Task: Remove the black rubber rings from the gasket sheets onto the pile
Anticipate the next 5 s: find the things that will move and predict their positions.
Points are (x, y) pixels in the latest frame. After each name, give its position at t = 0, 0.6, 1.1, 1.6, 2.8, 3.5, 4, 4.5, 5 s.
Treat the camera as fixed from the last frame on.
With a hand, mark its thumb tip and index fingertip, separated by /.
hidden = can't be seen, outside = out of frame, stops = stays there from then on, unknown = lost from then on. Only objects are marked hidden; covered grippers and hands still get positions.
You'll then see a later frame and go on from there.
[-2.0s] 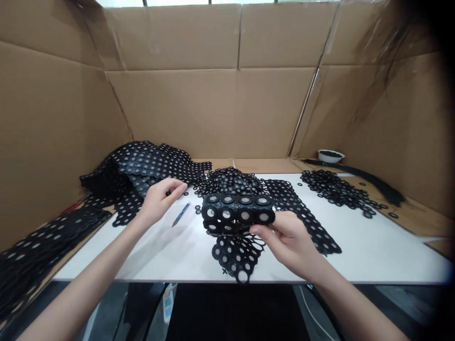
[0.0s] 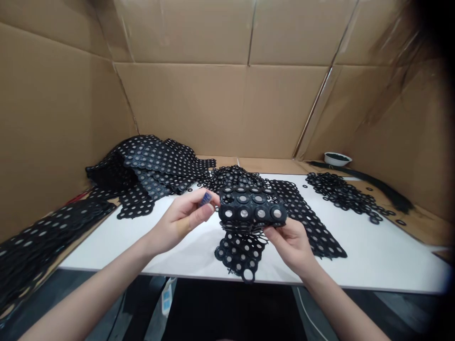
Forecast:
black perforated rubber gasket sheet: (247, 224) (247, 218) (249, 215) (249, 215) (244, 224) (242, 233) (248, 217) (249, 214) (243, 209)
small blue pointed tool: (205, 199) (209, 199) (214, 201) (213, 205) (210, 217) (219, 207) (212, 176) (232, 186) hidden
left hand: (212, 206)/(216, 209) (228, 206)/(216, 212) (231, 205)/(220, 210) (231, 206)/(222, 210) (228, 207)/(223, 204) (237, 194)/(233, 208) (218, 179)/(217, 177) (234, 186)/(224, 191) (230, 181)/(224, 187)
right hand: (262, 227)/(258, 230) (267, 222)/(259, 211) (267, 212)/(257, 201) (268, 213)/(258, 203) (253, 217)/(257, 227) (246, 229)/(243, 231) (270, 193)/(256, 192) (290, 190)/(262, 189) (376, 215)/(299, 202)

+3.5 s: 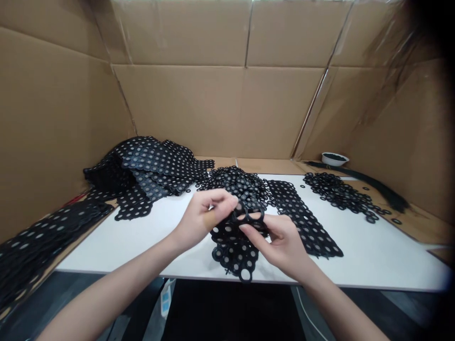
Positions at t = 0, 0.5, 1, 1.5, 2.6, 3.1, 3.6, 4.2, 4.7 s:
black perforated rubber gasket sheet: (239, 233) (245, 217) (246, 214) (240, 209) (242, 207) (243, 211) (243, 213) (240, 213) (238, 227)
small blue pointed tool: (211, 207) (208, 178) (215, 186) hidden hidden hidden hidden (205, 182) (212, 181)
left hand: (233, 195)/(230, 208) (217, 179)/(215, 177) (231, 187)/(222, 192) (227, 181)/(221, 187) (230, 186)/(223, 191) (231, 187)/(223, 192) (232, 186)/(219, 195) (231, 181)/(215, 193) (226, 185)/(222, 181)
right hand: (243, 229)/(240, 231) (266, 193)/(252, 193) (286, 190)/(259, 189) (370, 214)/(295, 202) unknown

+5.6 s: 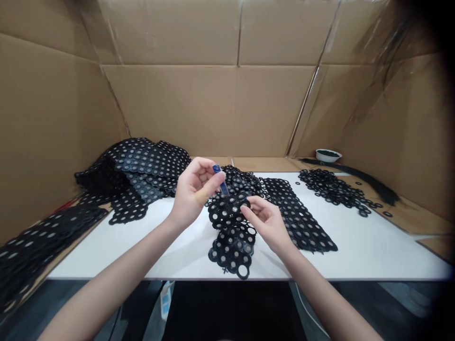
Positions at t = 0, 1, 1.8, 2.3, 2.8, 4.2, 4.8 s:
black perforated rubber gasket sheet: (232, 229) (234, 229) (235, 229) (239, 231) (235, 224) (232, 224) (208, 212)
small blue pointed tool: (221, 180) (217, 194) (222, 197) (222, 198) (225, 191) (206, 200) (197, 179)
left hand: (224, 176)/(216, 172) (233, 200)/(234, 201) (233, 203)/(236, 203) (233, 202)/(232, 207) (225, 192)/(235, 192) (225, 206)/(222, 209) (198, 181)/(197, 185)
right hand: (241, 207)/(243, 207) (247, 204)/(247, 208) (249, 206)/(254, 215) (249, 208)/(252, 214) (243, 204)/(245, 210) (244, 198)/(244, 213) (245, 175)/(245, 174)

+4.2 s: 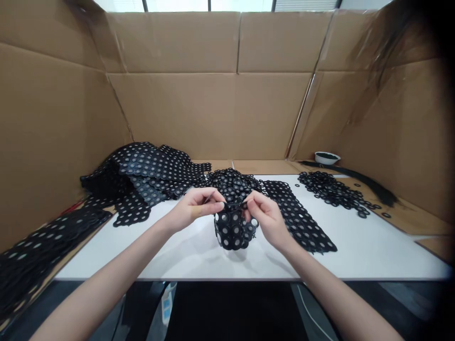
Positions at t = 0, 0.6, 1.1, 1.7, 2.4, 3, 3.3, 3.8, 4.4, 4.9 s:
black perforated rubber gasket sheet: (234, 224) (211, 212) (210, 209) (211, 213) (215, 216) (216, 224) (214, 227) (216, 235) (220, 237) (222, 232)
small blue pointed tool: (209, 201) (200, 181) (193, 165) hidden hidden hidden hidden hidden (208, 170) (192, 179)
left hand: (227, 207)/(224, 210) (201, 183)/(200, 187) (202, 172)/(201, 176) (206, 167)/(205, 172) (210, 168)/(209, 173) (205, 164)/(204, 168) (202, 164)/(201, 168) (203, 167)/(201, 169) (217, 174)/(214, 177) (207, 183)/(211, 169)
right hand: (245, 199)/(246, 214) (246, 178)/(246, 176) (226, 215)/(224, 204) (229, 223)/(226, 208) (231, 224)/(227, 209) (230, 228)/(225, 228) (233, 257)/(223, 230) (240, 268)/(223, 231) (229, 227)/(215, 226) (224, 199)/(211, 199)

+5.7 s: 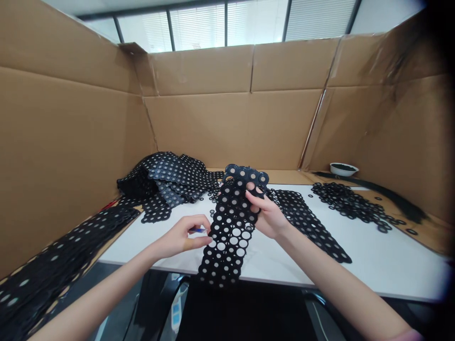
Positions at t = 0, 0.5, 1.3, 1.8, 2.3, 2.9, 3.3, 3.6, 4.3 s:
black perforated rubber gasket sheet: (234, 225) (235, 225) (188, 215) outside outside outside (115, 228) stops
small blue pointed tool: (198, 230) (199, 231) (145, 244) outside hidden hidden hidden (164, 205) hidden
black perforated rubber gasket sheet: (306, 222) (306, 222) (306, 222) (306, 222) (306, 222) (306, 222) (306, 222) (305, 226) (291, 208)
left hand: (212, 241)/(208, 238) (213, 240)/(208, 238) (160, 242)/(151, 253) (10, 259)/(8, 261) (22, 274)/(11, 281) (25, 277)/(18, 280) unknown
right hand: (245, 193)/(241, 186) (252, 187)/(248, 190) (203, 173)/(203, 176) (116, 203)/(118, 203) (114, 209)/(119, 207) (159, 219)/(151, 218) (295, 204)/(298, 194) (299, 212)/(308, 202) (289, 214)/(291, 191)

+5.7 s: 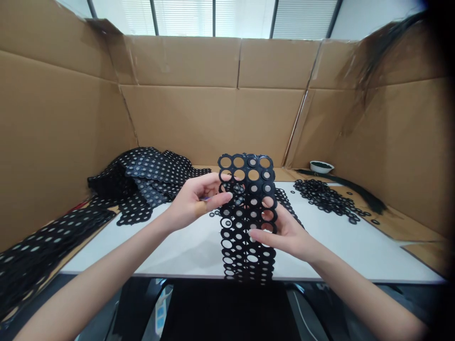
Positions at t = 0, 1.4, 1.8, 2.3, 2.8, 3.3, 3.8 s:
small blue pointed tool: (206, 199) (205, 202) (204, 204) (202, 207) (201, 208) (199, 194) (198, 199)
left hand: (230, 197)/(233, 181) (231, 203)/(231, 193) (229, 206)/(229, 193) (226, 208)/(228, 195) (225, 208)/(226, 196) (225, 193)/(218, 208) (223, 199)/(224, 215)
right hand: (251, 231)/(251, 210) (253, 229)/(246, 214) (253, 232)/(251, 221) (252, 232)/(247, 218) (252, 232)/(250, 223) (254, 228)/(251, 219) (256, 220)/(250, 202)

